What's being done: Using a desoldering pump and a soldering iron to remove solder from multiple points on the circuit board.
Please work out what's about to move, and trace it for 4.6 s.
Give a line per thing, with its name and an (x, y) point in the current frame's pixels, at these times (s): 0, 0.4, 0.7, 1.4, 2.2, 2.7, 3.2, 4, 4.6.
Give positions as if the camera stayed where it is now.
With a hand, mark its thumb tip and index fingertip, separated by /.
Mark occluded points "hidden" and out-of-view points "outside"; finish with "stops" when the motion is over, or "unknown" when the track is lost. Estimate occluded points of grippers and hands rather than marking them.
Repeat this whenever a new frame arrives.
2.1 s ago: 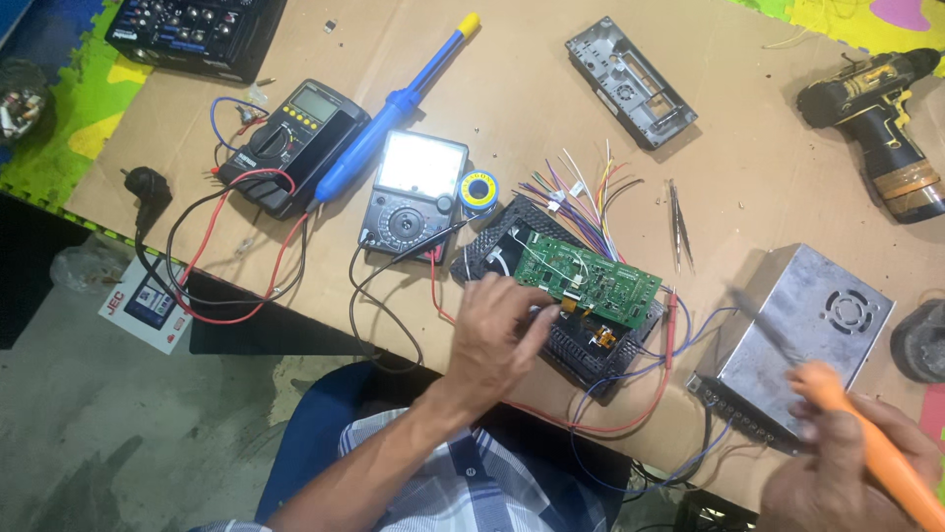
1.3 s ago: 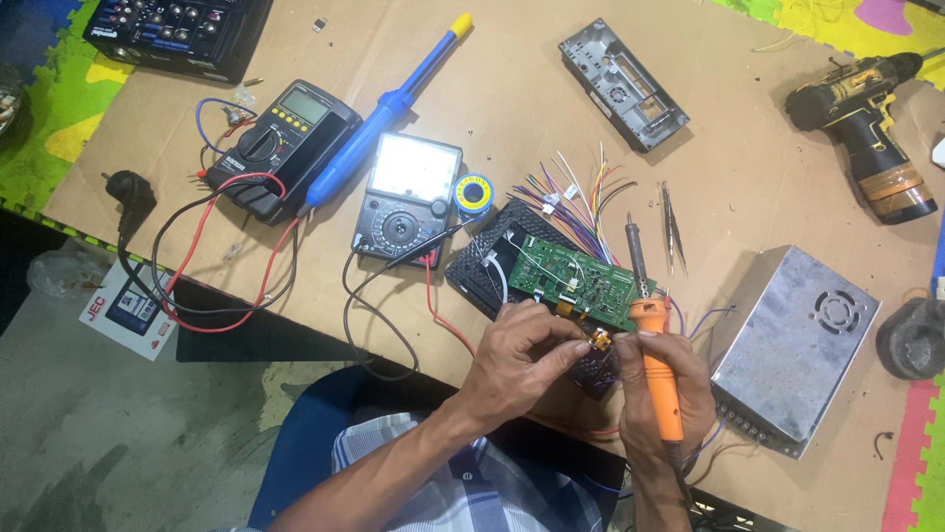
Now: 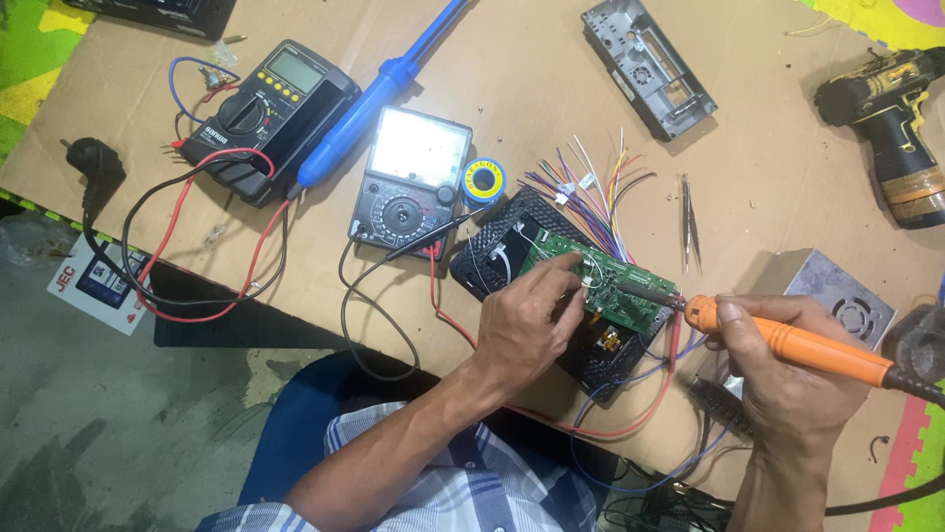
orange soldering iron: (712, 316) (705, 315) (705, 314) (691, 321) (684, 322) (687, 326) (703, 333) (691, 329) (689, 334)
right hand: (731, 301)/(738, 307) (723, 298)/(731, 307) (722, 298)/(729, 306) (701, 308)/(710, 310) (692, 314)/(699, 311) (702, 321)/(709, 320) (721, 324)/(728, 320) (704, 322)/(712, 317) (687, 357)/(683, 334)

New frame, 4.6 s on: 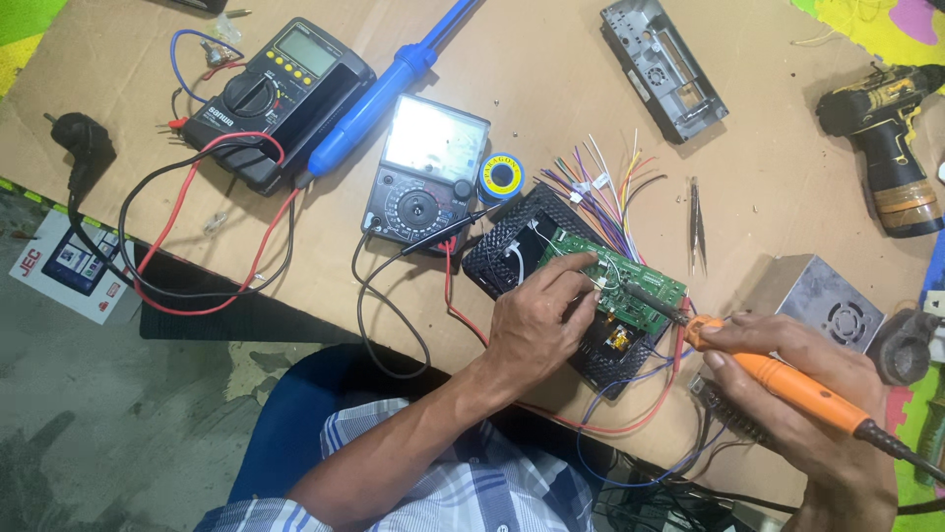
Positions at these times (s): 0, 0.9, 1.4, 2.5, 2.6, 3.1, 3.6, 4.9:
orange soldering iron: (713, 337) (729, 363) (710, 363) (713, 358) (712, 357) (711, 358) (708, 360) (706, 364)
left hand: (591, 289)/(590, 293) (597, 291)/(596, 292) (607, 295)/(604, 295) stops
right hand: (710, 359)/(707, 336) (743, 378)/(750, 365) (727, 372)/(725, 359) (728, 368)/(725, 356) (729, 368)/(727, 352) (715, 377)/(721, 355) (721, 376)/(721, 351) (723, 373)/(719, 356)

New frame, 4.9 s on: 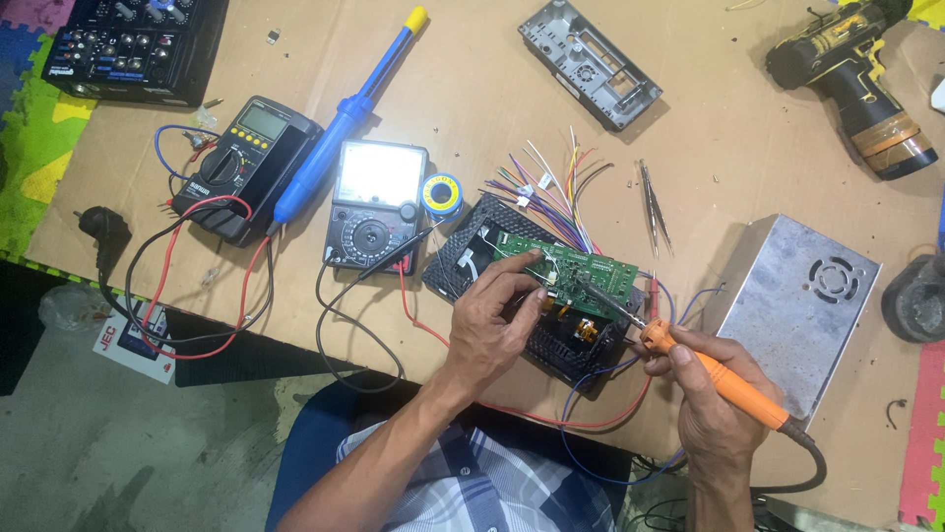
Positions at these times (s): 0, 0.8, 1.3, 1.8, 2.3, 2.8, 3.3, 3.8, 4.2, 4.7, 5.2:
right hand: (679, 350)/(679, 333) (685, 350)/(681, 334) (680, 348)/(675, 330) (689, 355)/(686, 335) (675, 356)/(670, 338) (692, 369)/(692, 348) (667, 366)/(665, 348) (672, 370)/(680, 348) (677, 366)/(678, 348) (663, 364)/(663, 345) (677, 355)/(668, 337)

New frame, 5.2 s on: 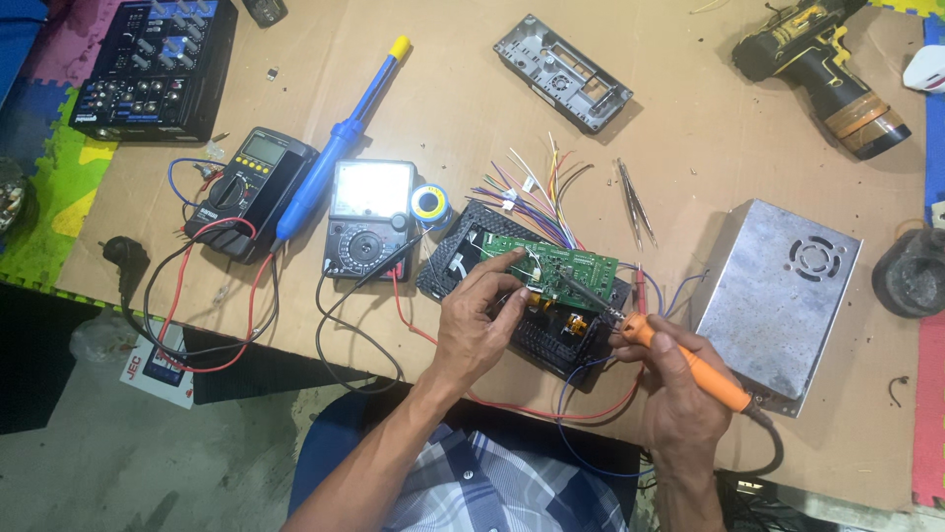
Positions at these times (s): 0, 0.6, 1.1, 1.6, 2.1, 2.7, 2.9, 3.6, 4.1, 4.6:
orange soldering iron: (642, 332) (648, 328) (668, 337) (738, 375) (673, 366) (635, 361) (625, 357) (621, 353) (618, 352) (656, 363)
left hand: (525, 291)/(524, 293) (520, 295)/(518, 298) (526, 300)/(525, 303) (457, 345)/(467, 331) (434, 315)/(424, 273) (550, 278)/(546, 263) (554, 277)/(546, 265) (554, 270)/(546, 265) (547, 273)/(546, 266) (392, 171)/(379, 157)
right hand: (657, 338)/(650, 322) (670, 332)/(657, 316) (693, 347)/(684, 328) (754, 395)/(756, 367) (666, 393)/(687, 368) (638, 380)/(646, 363) (627, 378)/(638, 355) (625, 368)/(633, 350) (620, 369)/(627, 350) (654, 394)/(665, 364)

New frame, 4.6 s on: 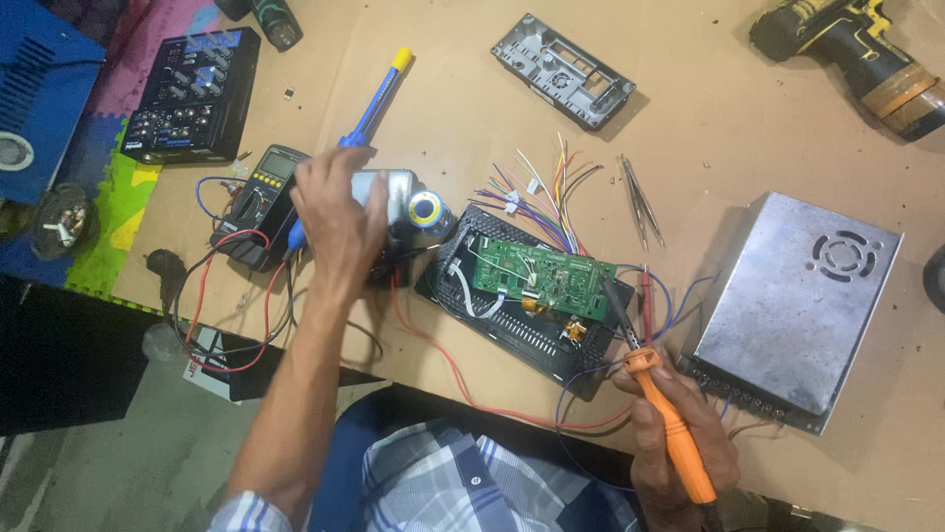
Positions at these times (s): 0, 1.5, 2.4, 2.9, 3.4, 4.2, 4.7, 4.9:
orange soldering iron: (647, 369) (583, 340) (601, 378) (596, 373) (596, 372) (594, 371) (610, 382) (633, 383)
blue and yellow desoldering pump: (350, 146) (518, 402) (466, 217) (507, 217) (510, 218) (545, 217) (307, 201) (301, 165)
left hand: (382, 179)/(370, 165) (525, 396)/(528, 392) (456, 238)/(479, 153) (515, 239)/(524, 161) (521, 235)/(530, 160) (568, 242)/(570, 183) (346, 207)/(296, 135) (340, 159)/(299, 132)
right hand: (644, 403)/(656, 371) (611, 430)/(623, 346) (601, 401)/(611, 384) (595, 398)/(602, 381) (594, 395)/(599, 377) (595, 392)/(598, 377) (611, 408)/(621, 384) (632, 408)/(648, 387)

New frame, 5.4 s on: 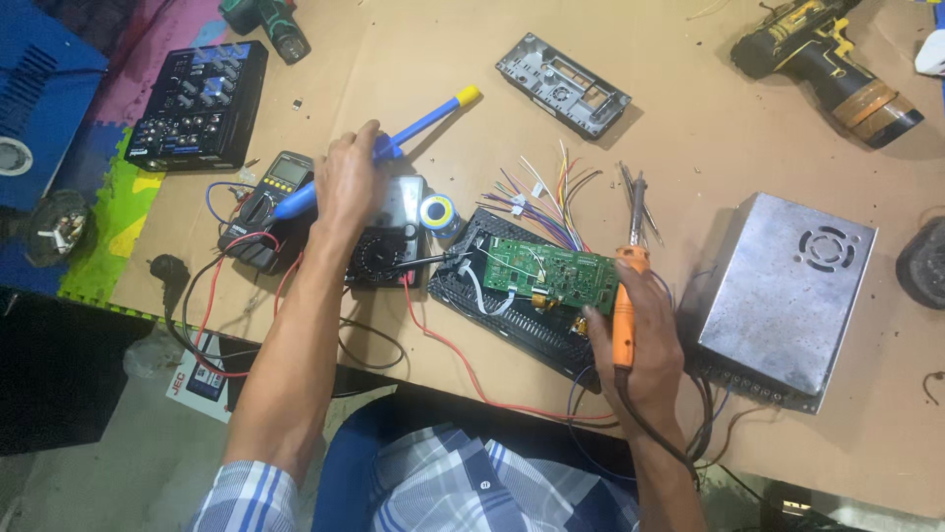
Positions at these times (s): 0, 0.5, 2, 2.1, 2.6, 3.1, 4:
orange soldering iron: (632, 269) (619, 261) (615, 280) (616, 279) (618, 273) (647, 272) (699, 322)
blue and yellow desoldering pump: (378, 152) (385, 143) (385, 143) (385, 143) (385, 143) (379, 147) (504, 397)
left hand: (388, 169)/(373, 127) (543, 298)/(539, 290) (550, 271)/(548, 268) (551, 271)/(549, 267) (548, 270)/(544, 267) (397, 150)/(376, 128) (483, 378)/(481, 370)
right hand: (589, 308)/(621, 264) (576, 310)/(610, 260) (573, 322)/(604, 289) (573, 320)/(606, 287) (574, 318)/(609, 281) (608, 309)/(641, 280) (719, 411)/(733, 338)

